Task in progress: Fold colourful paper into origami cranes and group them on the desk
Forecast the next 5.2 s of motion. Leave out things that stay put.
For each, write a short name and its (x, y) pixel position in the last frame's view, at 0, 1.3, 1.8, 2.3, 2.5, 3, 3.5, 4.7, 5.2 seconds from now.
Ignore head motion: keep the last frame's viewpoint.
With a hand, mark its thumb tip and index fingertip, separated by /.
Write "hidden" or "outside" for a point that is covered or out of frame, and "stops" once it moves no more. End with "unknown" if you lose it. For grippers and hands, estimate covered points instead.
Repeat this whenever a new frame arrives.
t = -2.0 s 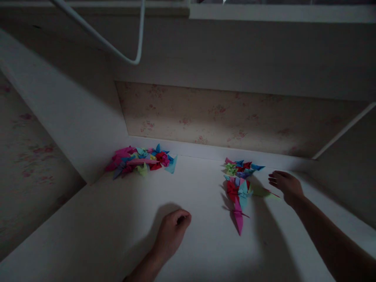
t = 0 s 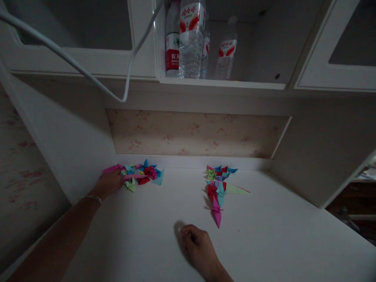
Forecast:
long light pink folded paper: hidden hidden hidden (160, 178) (174, 208) (177, 215) (175, 220) stops

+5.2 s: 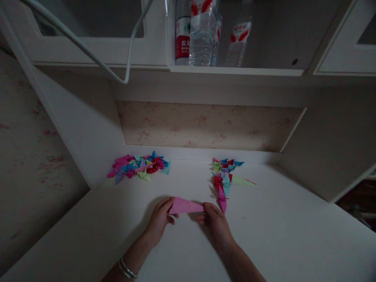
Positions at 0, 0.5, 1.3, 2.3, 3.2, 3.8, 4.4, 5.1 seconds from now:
long light pink folded paper: (185, 206) (185, 206) (185, 207) (193, 210) (234, 173) (249, 180) (244, 181) (244, 182)
left hand: (175, 199)/(179, 202) (172, 195)/(180, 202) (171, 195)/(180, 202) (185, 207)/(183, 209) (225, 168)/(226, 169) (243, 175)/(246, 176) (238, 173)/(239, 173) (212, 189)/(214, 195)
right hand: (204, 204)/(202, 206) (204, 204)/(203, 205) (208, 200)/(202, 205) (208, 206)/(208, 204) (197, 217)/(198, 218) unknown

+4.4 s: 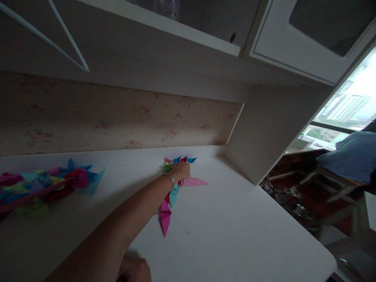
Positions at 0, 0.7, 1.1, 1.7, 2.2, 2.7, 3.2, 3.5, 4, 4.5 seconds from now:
left hand: (186, 175)/(188, 174) (136, 221)/(139, 228) (92, 270)/(96, 279) (92, 273)/(99, 281) (91, 273)/outside (91, 274)/outside (90, 269)/(92, 280) (86, 258)/(84, 278) (88, 261)/(98, 262) (92, 258)/(103, 259)

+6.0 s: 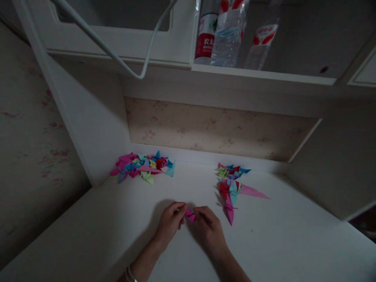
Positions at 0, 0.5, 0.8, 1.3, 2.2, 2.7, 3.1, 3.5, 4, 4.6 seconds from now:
right hand: (197, 214)/(193, 213) (195, 211)/(194, 206) (198, 208)/(198, 207) (197, 208)/(197, 207) (196, 208)/(195, 208) (196, 209)/(195, 208) (196, 208)/(195, 204) (195, 209)/(195, 205) stops

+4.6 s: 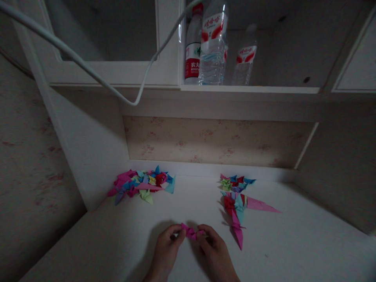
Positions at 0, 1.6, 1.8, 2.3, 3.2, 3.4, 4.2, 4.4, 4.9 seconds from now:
small magenta origami piece: (192, 233) (260, 183) stops
left hand: (187, 228)/(187, 229) (188, 225)/(187, 236) (188, 225)/(186, 236) (187, 225)/(187, 236) (190, 240)/(191, 242) (190, 241)/(191, 244) stops
right hand: (196, 232)/(195, 230) (268, 186)/(265, 184) (266, 185)/(265, 183) unknown

